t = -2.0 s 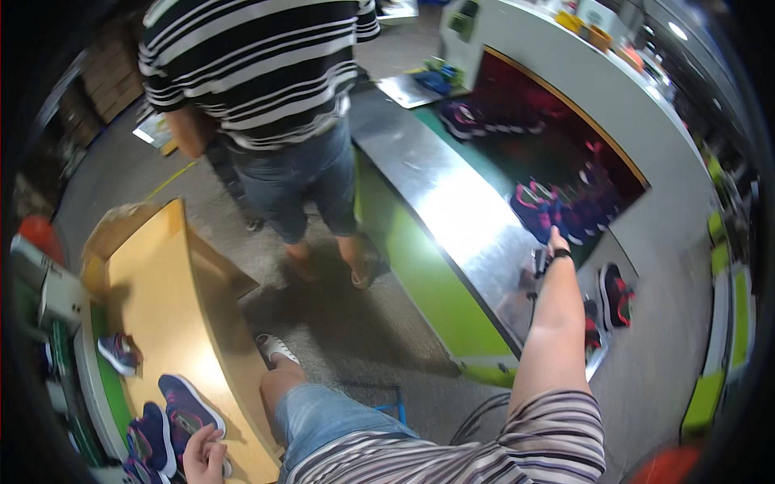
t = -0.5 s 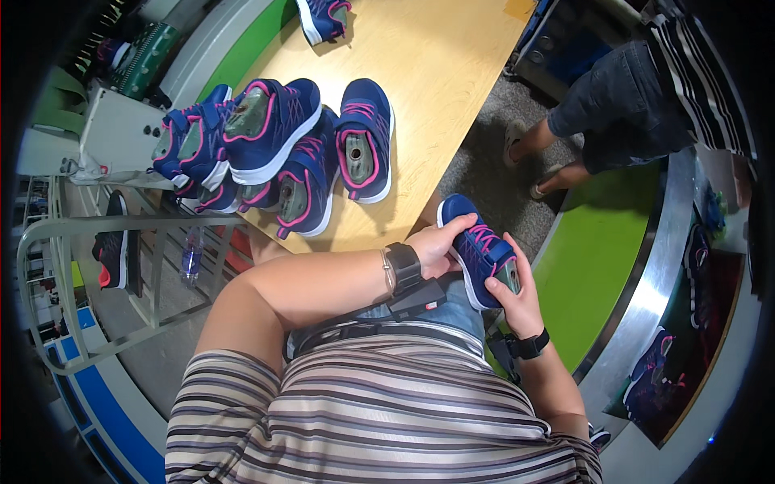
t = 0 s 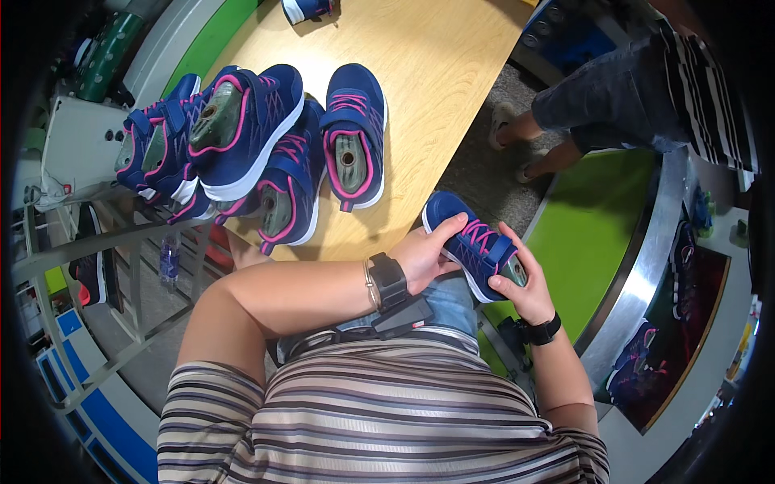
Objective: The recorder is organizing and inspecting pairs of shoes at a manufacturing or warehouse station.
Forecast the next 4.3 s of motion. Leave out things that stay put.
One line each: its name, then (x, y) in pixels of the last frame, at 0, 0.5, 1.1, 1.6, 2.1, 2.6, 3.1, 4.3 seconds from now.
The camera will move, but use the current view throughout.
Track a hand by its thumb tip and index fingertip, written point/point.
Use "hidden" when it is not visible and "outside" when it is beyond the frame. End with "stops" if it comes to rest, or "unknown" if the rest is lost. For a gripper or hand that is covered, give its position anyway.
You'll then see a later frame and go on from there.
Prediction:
navy sneaker with pink laces: (473, 246) (478, 243) (496, 211) (478, 246) (362, 289) (360, 261) (369, 258) (379, 322)
left hand: (463, 215)/(470, 226) (466, 214)/(475, 220) (475, 175)/(497, 187) (446, 248)/(434, 233) (326, 291)/(331, 250) (340, 296)/(335, 248) (366, 284)/(349, 240) (331, 290)/(323, 252)
right hand: (488, 283)/(503, 225) (485, 290)/(504, 233) (538, 254)/(499, 217) (504, 283)/(503, 220) (407, 290)/(433, 179) (401, 270)/(417, 200) (384, 270)/(391, 204) (446, 276)/(401, 230)

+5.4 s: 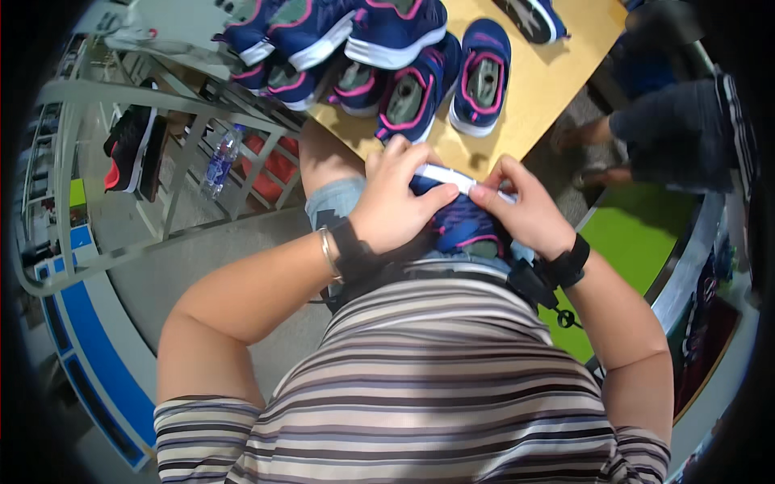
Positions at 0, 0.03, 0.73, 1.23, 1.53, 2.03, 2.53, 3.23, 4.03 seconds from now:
navy sneaker with pink laces: (463, 215) (460, 212) (557, 178) (629, 115) outside hidden hidden hidden hidden
navy sneaker with pink laces: (530, 18) (530, 18) (530, 18) outside outside outside outside stops
navy sneaker with pink laces: hidden hidden hidden outside outside outside outside (554, 2) outside
navy sneaker with pink laces: (481, 76) (481, 76) (481, 76) (481, 76) (481, 76) (481, 76) (481, 76) (481, 76) (553, 68)
left hand: (446, 188)/(437, 169) (439, 182)/(436, 167) (554, 129)/(533, 63) outside unknown
right hand: (472, 199)/(493, 197) (473, 200)/(493, 197) (555, 219)/(577, 176) (619, 121)/(638, 120) outside unknown

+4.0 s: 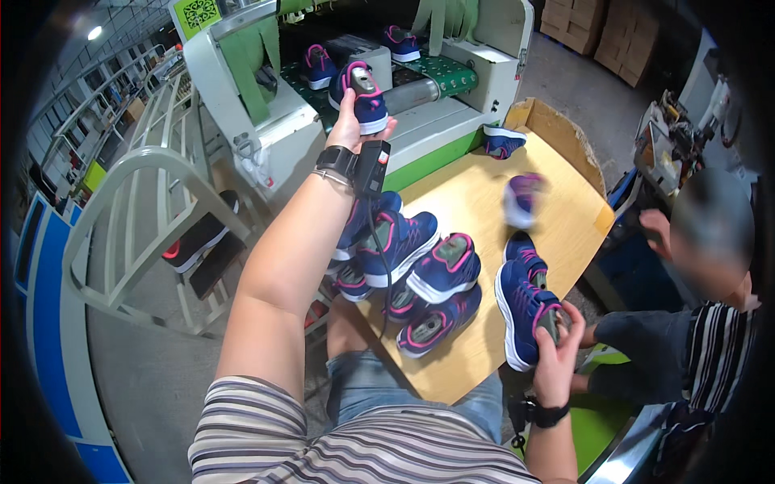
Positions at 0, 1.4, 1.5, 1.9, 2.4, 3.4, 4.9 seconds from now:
navy sneaker with pink laces: (360, 97) (317, 77) (317, 77) (317, 77) (317, 77) hidden hidden
navy sneaker with pink laces: (521, 252) (521, 252) (521, 252) (521, 252) (521, 252) (521, 252) (533, 286)
navy sneaker with pink laces: (530, 312) (421, 56) (414, 47) (414, 47) (414, 47) (414, 47) hidden
navy sneaker with pink laces: (444, 269) (457, 254) (368, 258) (338, 276) (363, 107) (322, 85) (322, 85)
navy sneaker with pink laces: (523, 200) hidden hidden (493, 263) (515, 308) (417, 53) (417, 53)
navy sneaker with loose strap: hidden hidden hidden hidden (546, 177) (546, 170) (488, 228)
left hand: (349, 88)/(378, 103) (392, 305)/(432, 262) (330, 312)/(394, 248) (298, 297)/(379, 280) (345, 111)/(391, 116) (353, 154)/(376, 156) (526, 315)/(530, 269)
right hand: (540, 329)/(567, 300) (473, 352)/(517, 275) (440, 339)/(479, 259) (497, 274)/(510, 247) (515, 337)/(542, 308) (531, 152)/(556, 146) (544, 337)/(552, 329)

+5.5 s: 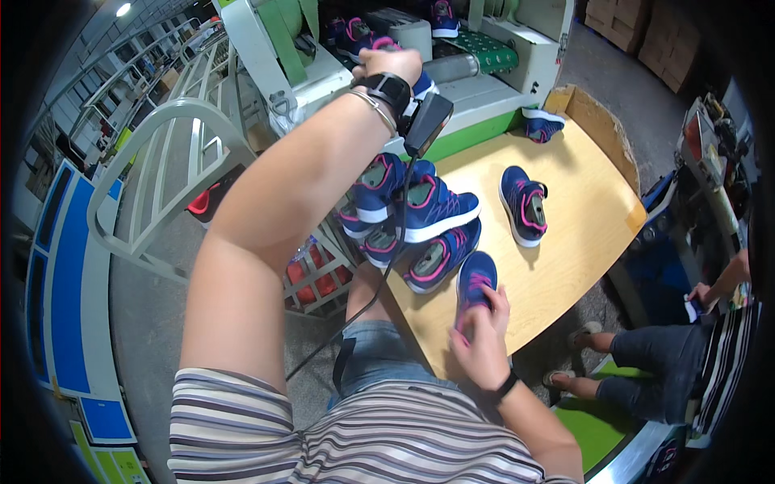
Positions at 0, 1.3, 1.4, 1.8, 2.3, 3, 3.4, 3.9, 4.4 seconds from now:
navy sneaker with pink laces: (400, 67) (360, 39) (360, 39) (360, 39) (360, 39) (360, 39) (360, 39) hidden hidden
navy sneaker with pink laces: (476, 290) (443, 24) (443, 24) (443, 24) (443, 24) (443, 24) (443, 24) hidden hidden
navy sneaker with loose strap: (523, 206) (523, 206) (523, 206) (516, 186) (451, 94) (392, 55) (394, 66) (360, 42) (360, 42)
navy sneaker with pink laces: hidden (588, 179) (601, 186) (558, 226) (541, 269) (541, 269) (541, 269) (541, 269) (487, 266)
navy sneaker with pink laces: (436, 206) (436, 206) (436, 206) (436, 206) (436, 206) (529, 142) (496, 38) (472, 29) (452, 21)
left hand: (419, 62)/(364, 56) (443, 193)/(439, 137) (491, 213)/(477, 155) (539, 217)/(510, 186) (443, 117)/(448, 84) (429, 44)/(367, 42) (418, 60)/(364, 45) (455, 224)/(441, 160) (488, 316)/(479, 252)
right hand: (451, 333)/(468, 315) (574, 166)/(601, 165) (588, 181)/(612, 181) (560, 248)/(581, 229) (443, 260)/(472, 199) (542, 149)/(563, 129) (500, 46)/(501, 17) (583, 255)/(590, 226) (547, 241)/(542, 234)

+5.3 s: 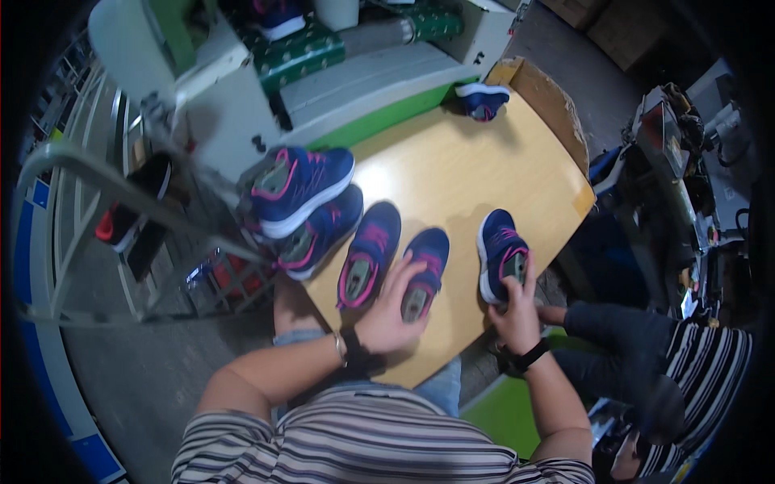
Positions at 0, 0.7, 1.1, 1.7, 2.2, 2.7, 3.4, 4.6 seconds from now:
navy sneaker with pink laces: (423, 276) (281, 136) (307, 20) outside hidden hidden hidden hidden
navy sneaker with pink laces: (369, 254) (385, 257) (470, 30) outside hidden hidden hidden hidden
navy sneaker with pink laces: (500, 254) (487, 305) (487, 305) (487, 305) (487, 305) (536, 302) (501, 287) hidden
navy sneaker with pink laces: (482, 100) (482, 100) (496, 89) (515, 75) (424, 203) (458, 311) (399, 277) outside
navy sneaker with pink laces: hidden hidden hidden hidden hidden hidden (538, 84) (548, 155)
left hand: (423, 318)/(421, 264) (289, 153)/(263, 72) (338, 18)/outside (444, 186)/(453, 115) (459, 262)/(453, 180) (440, 322)/(431, 293) (411, 325)/(389, 246) outside
right hand: (497, 304)/(502, 280) (378, 273)/(417, 234) (503, 46)/(527, 30) (488, 64)/(496, 65) (542, 235)/(528, 214) (542, 326)/(572, 288) (497, 320)/(544, 289) (543, 149)/(571, 138)

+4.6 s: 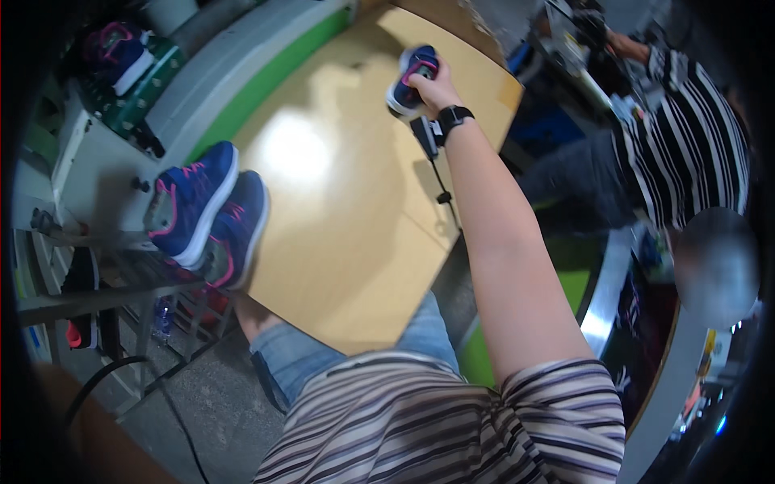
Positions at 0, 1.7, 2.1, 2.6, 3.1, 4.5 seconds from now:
navy sneaker with pink laces: (413, 81) (306, 219) (306, 219) (306, 219) (277, 228) (346, 206)
navy sneaker with pink laces: hidden (396, 48) (395, 57) (405, 203) (364, 214) (393, 118)
left hand: (104, 150)/(69, 78) (321, 284)/(281, 237) (331, 297)/(293, 251) (328, 262)/(279, 218) (289, 246)/(250, 206) (322, 210)/(333, 175)
right hand: (406, 78)/(435, 55) (354, 138)/(361, 103) (411, 82)/(421, 57) (454, 211)/(435, 180) (347, 227)/(382, 185) (557, 411)/(556, 414)

